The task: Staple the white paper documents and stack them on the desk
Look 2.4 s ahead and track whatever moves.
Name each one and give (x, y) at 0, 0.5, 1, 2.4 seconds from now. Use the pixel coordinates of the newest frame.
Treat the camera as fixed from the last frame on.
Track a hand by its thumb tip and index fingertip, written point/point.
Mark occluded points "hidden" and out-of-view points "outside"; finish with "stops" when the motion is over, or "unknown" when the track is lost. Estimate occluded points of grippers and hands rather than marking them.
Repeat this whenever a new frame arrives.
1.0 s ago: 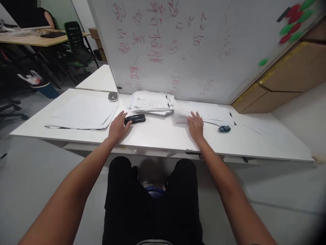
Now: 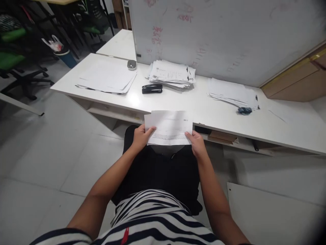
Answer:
white paper document: (169, 127) (181, 89) (177, 89) (182, 97)
left hand: (154, 128)/(151, 130) (170, 93)/(162, 77) (164, 97)/(161, 90) (150, 90)/(150, 85)
right hand: (185, 133)/(183, 132) (193, 99)/(196, 94) (192, 100)/(192, 98) (200, 103)/(200, 98)

